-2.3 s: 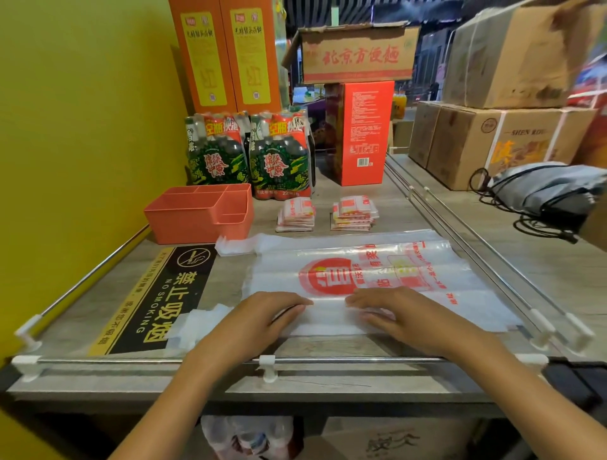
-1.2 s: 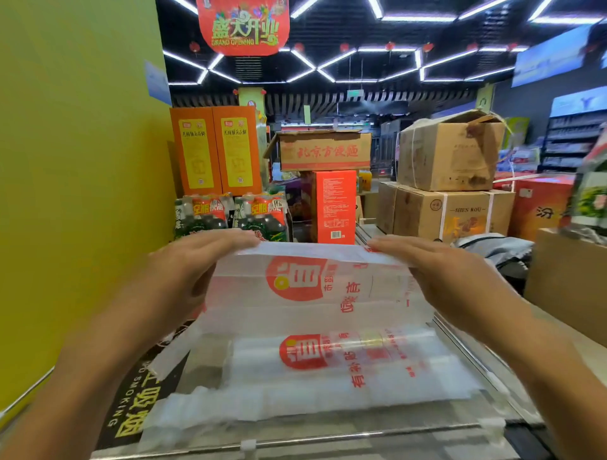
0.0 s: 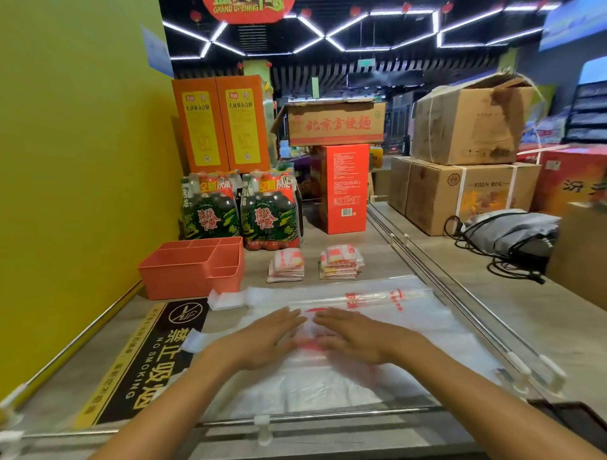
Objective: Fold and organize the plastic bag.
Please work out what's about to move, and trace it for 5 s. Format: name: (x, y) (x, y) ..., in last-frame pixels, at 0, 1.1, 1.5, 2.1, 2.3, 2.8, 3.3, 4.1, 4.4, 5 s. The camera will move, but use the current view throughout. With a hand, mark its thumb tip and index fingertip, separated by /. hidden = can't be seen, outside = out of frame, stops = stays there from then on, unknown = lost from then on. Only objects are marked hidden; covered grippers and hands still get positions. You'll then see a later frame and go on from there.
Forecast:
white plastic bag with red print: (327, 332) (344, 344) (338, 338) (317, 331) (312, 332) (326, 334) (331, 327) (323, 330) (331, 332) (323, 330)
left hand: (301, 339)/(306, 315) (308, 398)/(319, 353) (292, 369)/(310, 358) (229, 326)/(260, 305) (221, 329)/(254, 311) (303, 379)/(309, 347) (276, 357)/(297, 341) (275, 354)/(294, 344) (276, 357)/(299, 345) (266, 356)/(279, 342)
right hand: (317, 339)/(311, 321) (372, 404)/(349, 364) (369, 370)/(356, 359) (374, 328)/(373, 324) (369, 338)/(354, 313) (313, 372)/(298, 343) (324, 343)/(301, 330) (422, 337)/(399, 316) (378, 347)/(343, 325) (387, 356)/(373, 347)

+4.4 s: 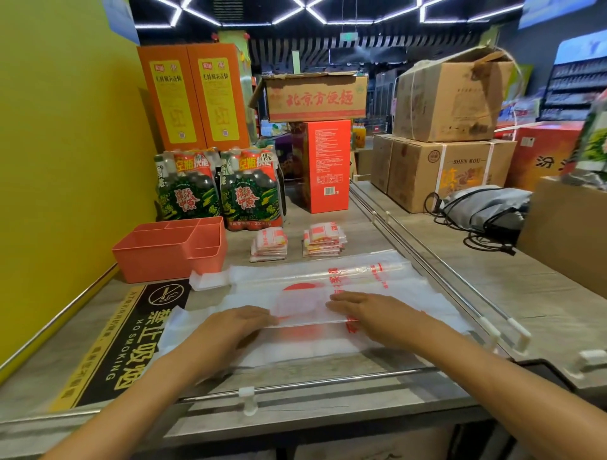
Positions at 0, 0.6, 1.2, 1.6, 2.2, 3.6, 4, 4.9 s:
white plastic bag with red print: (313, 306) (306, 305) (303, 298) (298, 302) (310, 300) (310, 307) (305, 304) (310, 306)
left hand: (259, 332)/(282, 320) (249, 332)/(262, 319) (205, 296)/(212, 294) (274, 309)/(274, 280) (268, 339)/(270, 298) (285, 329)/(274, 300) (373, 316)/(376, 296) (246, 323)/(250, 305)
right hand: (359, 318)/(325, 299) (368, 326)/(354, 318) (383, 280)/(383, 278) (319, 302)/(307, 277) (243, 330)/(253, 299) (381, 306)/(395, 283) (379, 317)/(397, 284) (373, 307)/(396, 300)

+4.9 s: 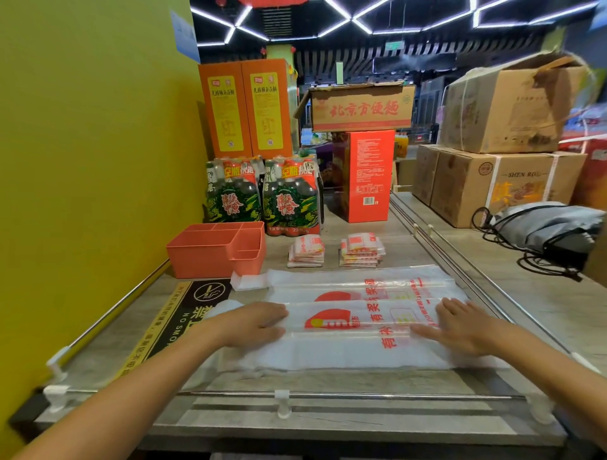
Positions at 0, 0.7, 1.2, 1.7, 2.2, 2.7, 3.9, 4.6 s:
white plastic bag with red print: (346, 316) (343, 307) (356, 312) (358, 312) (358, 313) (357, 312) (362, 312) (374, 311)
left hand: (282, 327)/(287, 309) (273, 311)/(289, 300) (236, 317)/(261, 304) (246, 299)/(274, 289) (291, 310)/(291, 292) (269, 335)/(272, 310) (260, 315)/(260, 290) (297, 309)/(307, 302)
right hand: (413, 323)/(438, 320) (327, 316)/(321, 310) (312, 340)/(304, 316) (309, 343)/(302, 318) (309, 343)/(302, 316) (309, 345)/(302, 316) (302, 345)/(293, 314) (302, 337)/(298, 304)

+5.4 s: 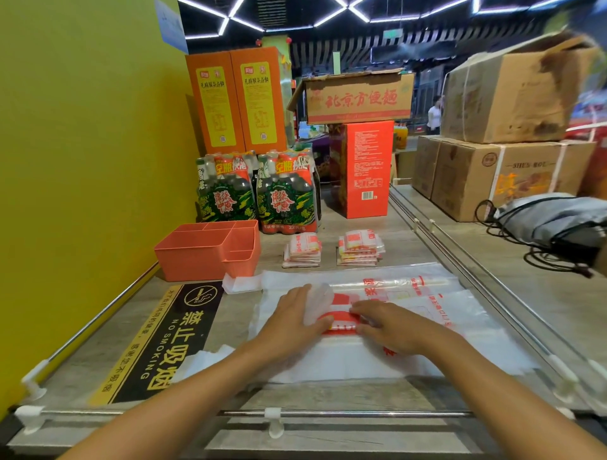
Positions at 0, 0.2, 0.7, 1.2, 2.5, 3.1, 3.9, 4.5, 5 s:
white plastic bag with red print: (394, 308) (390, 310) (377, 313) (389, 314) (380, 305) (372, 312) (368, 315) (372, 310) (374, 311)
left hand: (333, 316)/(314, 282) (330, 306)/(293, 282) (282, 309)/(286, 285) (317, 315)/(325, 286) (303, 320)/(314, 297) (303, 329)/(309, 299) (304, 330)/(312, 305) (307, 332)/(296, 295) (319, 301)/(325, 301)
right hand: (355, 326)/(348, 317) (353, 325)/(346, 311) (342, 329)/(339, 307) (335, 334)/(335, 306) (340, 317)/(328, 303) (339, 343)/(325, 315) (336, 347)/(324, 317) (335, 346)/(325, 314) (335, 345)/(326, 309)

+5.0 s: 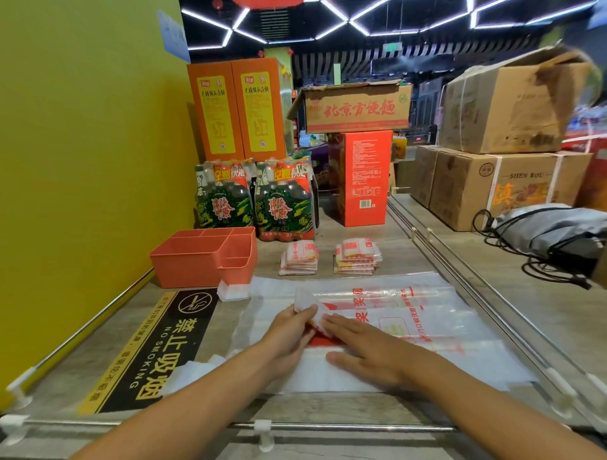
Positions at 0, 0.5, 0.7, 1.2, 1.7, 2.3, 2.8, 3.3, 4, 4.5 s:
white plastic bag with red print: (370, 321) (361, 317) (370, 318) (357, 321) (371, 320) (368, 318) (360, 315) (339, 312) (342, 312) (335, 314)
left hand: (314, 310)/(320, 310) (300, 297)/(299, 283) (325, 321)/(329, 292) (329, 330)/(333, 302) (334, 340)/(327, 308) (331, 331)/(315, 301) (324, 320)/(327, 305) (310, 297)/(315, 272) (331, 328)/(326, 296) (327, 331)/(325, 299)
right hand: (329, 355)/(321, 319) (332, 353)/(324, 326) (332, 354)/(324, 325) (349, 327)/(343, 300) (338, 355)/(335, 315) (336, 354)/(337, 312) (337, 351)/(336, 307) (339, 355)/(331, 320) (340, 348)/(336, 322) (339, 352)/(335, 316)

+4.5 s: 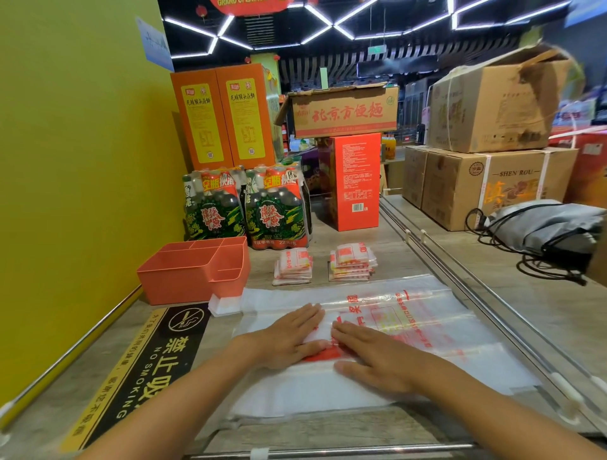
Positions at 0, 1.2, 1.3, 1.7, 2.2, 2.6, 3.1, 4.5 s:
white plastic bag with red print: (332, 324) (332, 304) (337, 299) (339, 291) (348, 246) (349, 249) (353, 250) (352, 259)
left hand: (324, 343)/(321, 309) (314, 309)/(315, 297) (318, 303)/(320, 289) (319, 300)/(318, 290) (326, 254)/(332, 244) (331, 251)/(335, 247) (344, 257)/(344, 243) (353, 276)/(354, 256)
right hand: (338, 366)/(331, 327) (347, 311)/(360, 272) (348, 304)/(361, 273) (349, 295)/(352, 287) (362, 250)/(373, 238) (366, 250)/(369, 244) (368, 247)/(364, 246) (347, 248)/(348, 247)

